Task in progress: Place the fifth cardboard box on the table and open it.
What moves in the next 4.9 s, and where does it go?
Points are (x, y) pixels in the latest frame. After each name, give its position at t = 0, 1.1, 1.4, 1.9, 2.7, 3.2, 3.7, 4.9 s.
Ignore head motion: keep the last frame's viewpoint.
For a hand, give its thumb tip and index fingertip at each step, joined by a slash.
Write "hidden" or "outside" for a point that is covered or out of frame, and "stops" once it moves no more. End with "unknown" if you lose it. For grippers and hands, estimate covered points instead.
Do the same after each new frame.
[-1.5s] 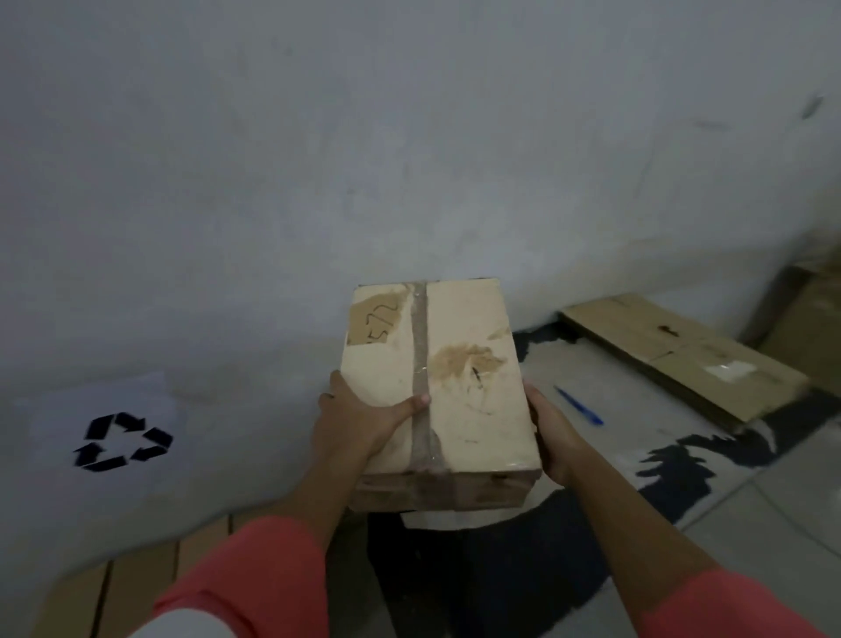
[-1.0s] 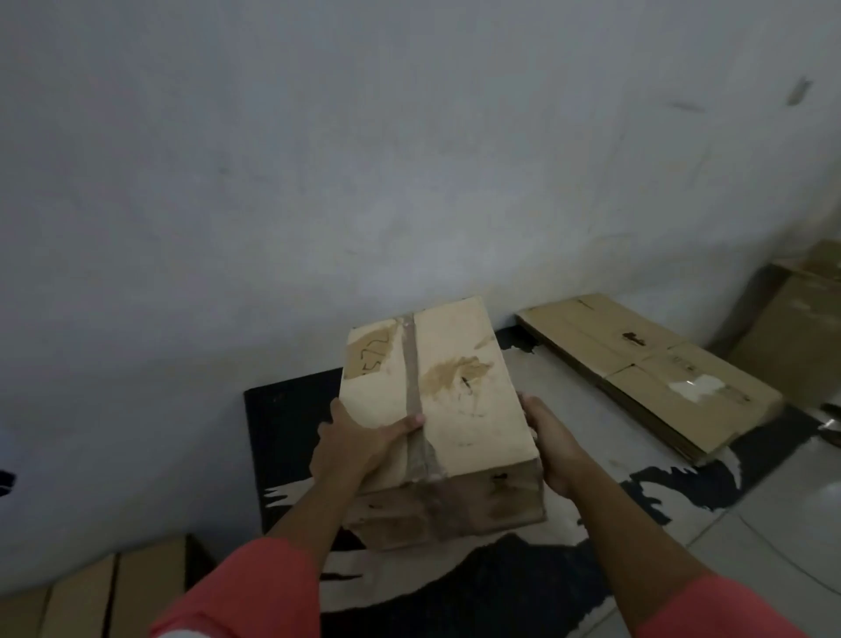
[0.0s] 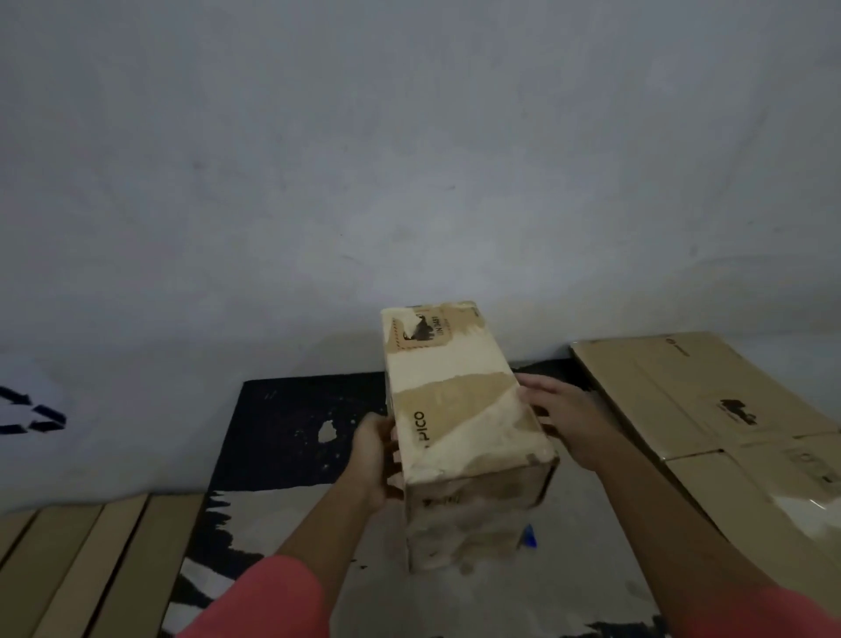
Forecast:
worn cardboard box with torn pale patches: (460, 428) (372, 442) (361, 445) (370, 445) (376, 441) (362, 440) (362, 445) (370, 455)
blue utility knife: (528, 537) (528, 537) (520, 514) (509, 479) (396, 363) (358, 358) (363, 396) (421, 555)
left hand: (403, 414)/(427, 426) (276, 437)/(302, 454) (336, 376)/(318, 353) (382, 422)/(355, 382) (342, 392)/(321, 360) (339, 398)/(322, 364) (338, 398)/(320, 364) (355, 525)/(354, 446)
right hand: (519, 386)/(508, 378) (316, 475)/(335, 421) (386, 410)/(391, 406) (499, 488)/(519, 476) (386, 349)/(400, 360) (352, 345)/(368, 350) (363, 381)/(371, 386) (409, 552)/(420, 537)

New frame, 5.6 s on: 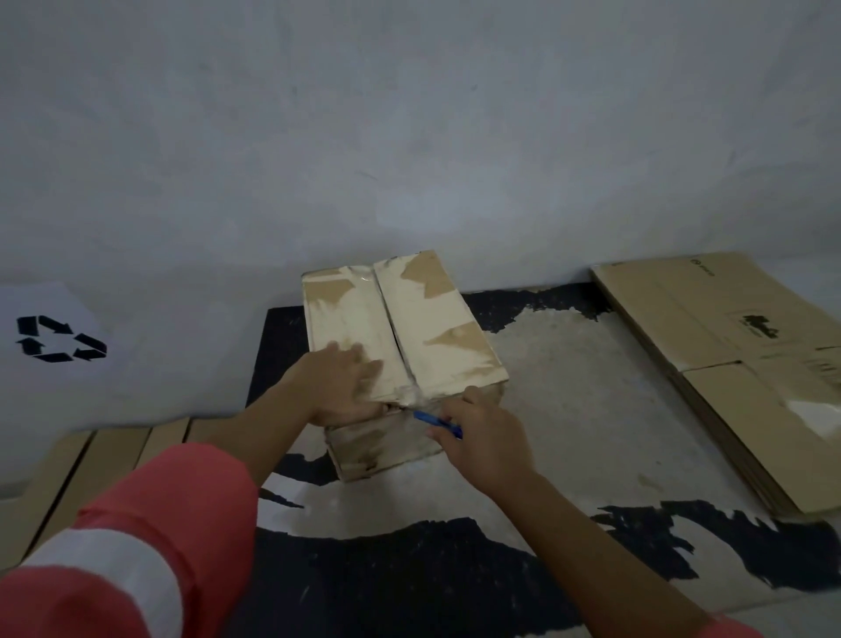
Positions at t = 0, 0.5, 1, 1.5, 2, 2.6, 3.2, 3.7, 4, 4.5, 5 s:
worn cardboard box with torn pale patches: (398, 362) (404, 363) (403, 363) (402, 352) (391, 350) (413, 350) (401, 356) (403, 357) (399, 365) stops
blue utility knife: (435, 421) (473, 417) (516, 406) (413, 307) (379, 277) (492, 310) (450, 394) (484, 394) (461, 431) (445, 420) (530, 381)
left hand: (387, 408)/(383, 358) (390, 415)/(386, 356) (404, 423)/(383, 356) (416, 419)/(402, 351) (401, 420)/(409, 359) (303, 311)/(309, 307) (380, 308)/(347, 255) (419, 430)/(405, 350) (409, 418)/(395, 371) (410, 407)/(396, 378) (413, 413)/(430, 354)
right hand: (426, 422)/(435, 416) (462, 419)/(476, 415) (508, 413)/(528, 413) (397, 329)/(417, 316) (370, 308)/(373, 256) (457, 313)/(501, 317) (426, 394)/(458, 395) (474, 404)/(478, 398) (468, 432)/(466, 433) (451, 418)/(454, 420) (531, 382)/(539, 389)

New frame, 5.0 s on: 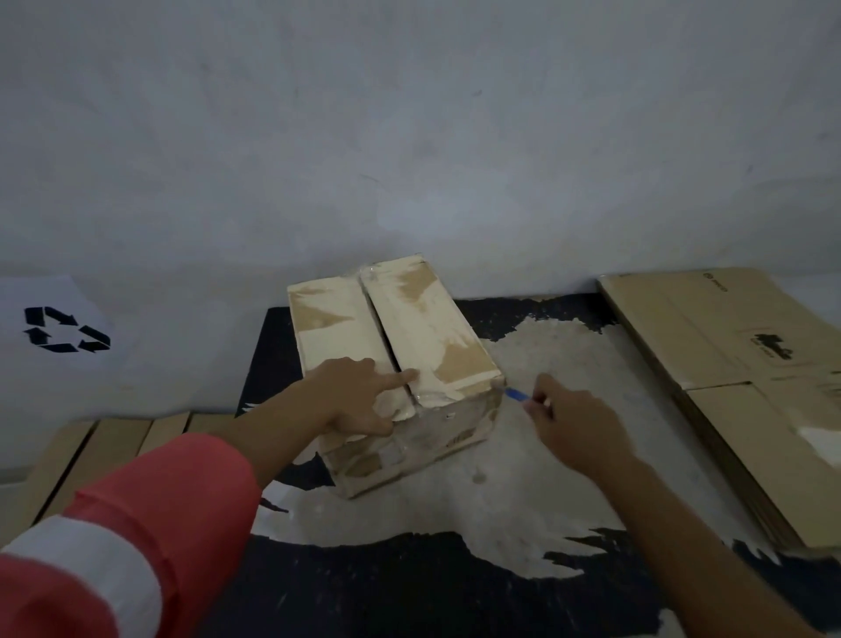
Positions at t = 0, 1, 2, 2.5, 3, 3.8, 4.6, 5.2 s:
worn cardboard box with torn pale patches: (392, 372) (388, 364) (410, 360) (394, 365) (391, 359) (394, 348) (398, 359) (389, 344)
blue utility knife: (520, 396) hidden (517, 433) stops
left hand: (399, 423)/(421, 363) (401, 395)/(385, 347) (400, 350)/(361, 307) (263, 359)/(244, 318) (318, 364)/(295, 305) (320, 259)/(301, 258) (368, 298)/(334, 250) (409, 255)/(387, 245)
right hand: (522, 396)/(531, 404) (386, 391)/(437, 325) (499, 300)/(513, 286) (515, 339)/(512, 318) (475, 341)/(481, 314) (460, 318)/(466, 324) (487, 350)/(486, 345) (418, 391)/(432, 342)

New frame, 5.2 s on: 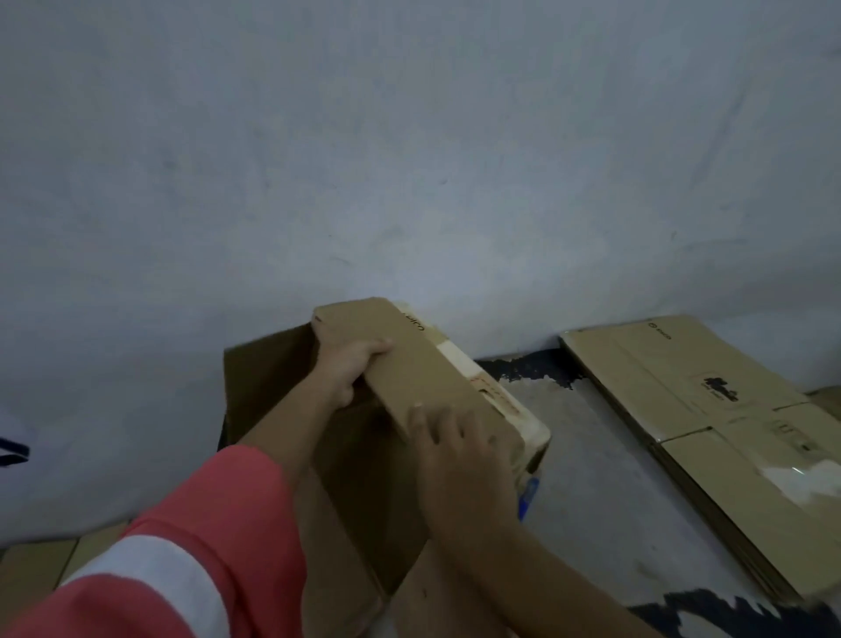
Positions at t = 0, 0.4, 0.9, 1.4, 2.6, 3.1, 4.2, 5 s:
worn cardboard box with torn pale patches: (384, 441) (373, 464) (367, 466) (362, 474) (351, 455) (329, 454) (349, 480) (356, 525)
left hand: (395, 342)/(369, 331) (342, 363)/(327, 343) (408, 379)/(323, 347) (381, 343)/(306, 327) (337, 365)/(315, 371) (322, 358)/(314, 364) (346, 332)/(334, 352) (272, 470)/(237, 440)
right hand: (422, 493)/(431, 436) (447, 397)/(454, 394) (445, 420)/(453, 446) (408, 371)/(418, 359) (418, 509)/(427, 518) (374, 412)/(409, 368) (363, 349)/(386, 343) (432, 455)/(450, 425)

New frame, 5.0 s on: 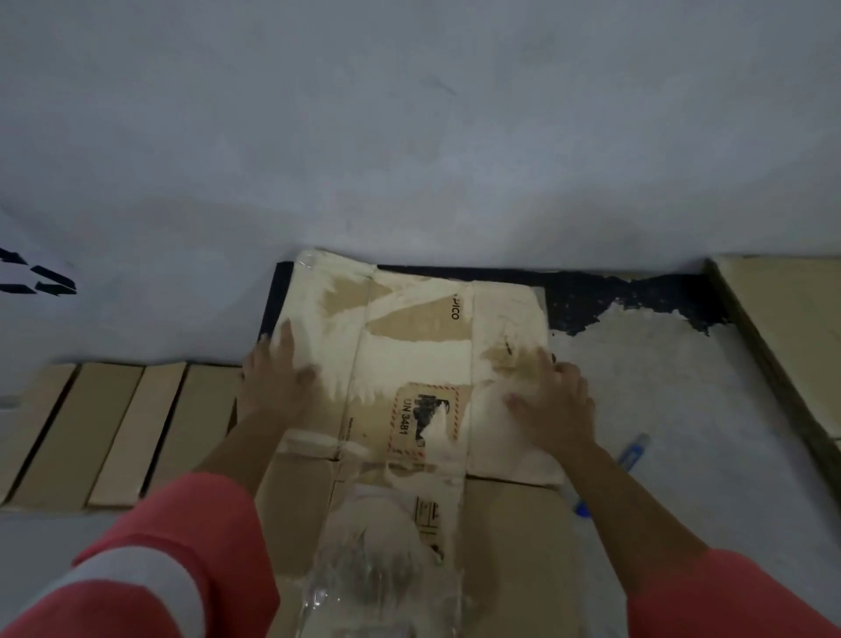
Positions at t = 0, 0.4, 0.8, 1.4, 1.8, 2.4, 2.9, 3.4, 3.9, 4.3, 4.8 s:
worn cardboard box with torn pale patches: (410, 447) (403, 457) (401, 469) (393, 474) (474, 488) outside outside outside outside outside outside
left hand: (319, 365)/(281, 323) (354, 394)/(267, 347) (329, 407)/(254, 395) (315, 405)/(250, 386) (354, 377)/(275, 344) (834, 423)/(709, 366) outside outside/(808, 340) (807, 372)/(783, 369) (800, 379)/(777, 367) (817, 389)/(753, 350)
right hand: (512, 388)/(540, 354) (499, 401)/(544, 379) (486, 425)/(559, 425) (487, 418)/(553, 408) (569, 404)/(646, 387) outside outside outside outside outside outside

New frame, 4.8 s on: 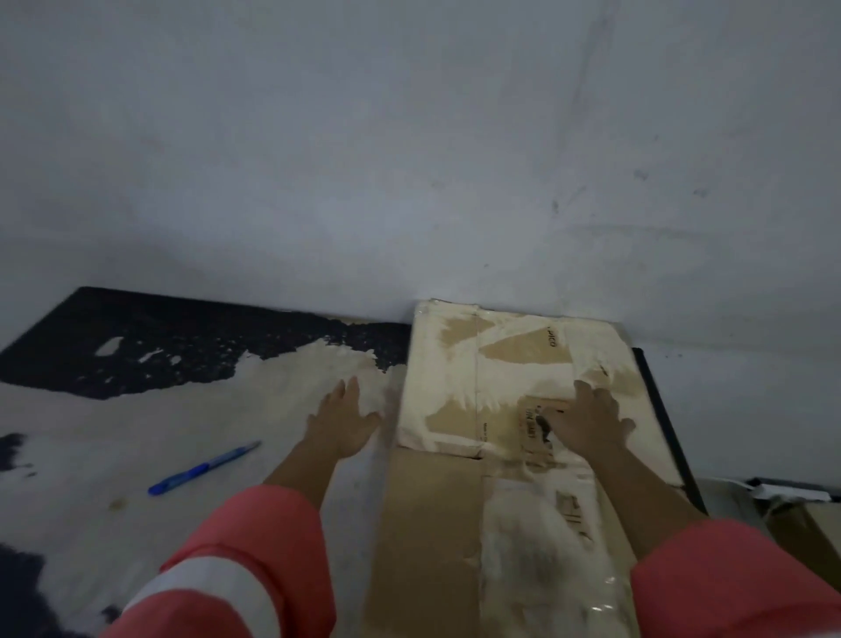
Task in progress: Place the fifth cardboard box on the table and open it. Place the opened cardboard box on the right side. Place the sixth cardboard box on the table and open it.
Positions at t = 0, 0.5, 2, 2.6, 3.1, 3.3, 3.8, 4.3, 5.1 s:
plain brown cardboard box: (6, 419) (6, 419) (6, 419) (6, 419) (29, 431) (31, 431) (1, 426) outside outside
left hand: (379, 408)/(349, 373) (48, 431)/(26, 387) outside outside (15, 432)/outside (18, 431)/outside outside outside outside
right hand: (546, 408)/(576, 383) (231, 406)/(286, 367) outside outside/(25, 395) (37, 437)/(85, 438) (43, 438)/(67, 444) (10, 429)/(44, 433) outside outside

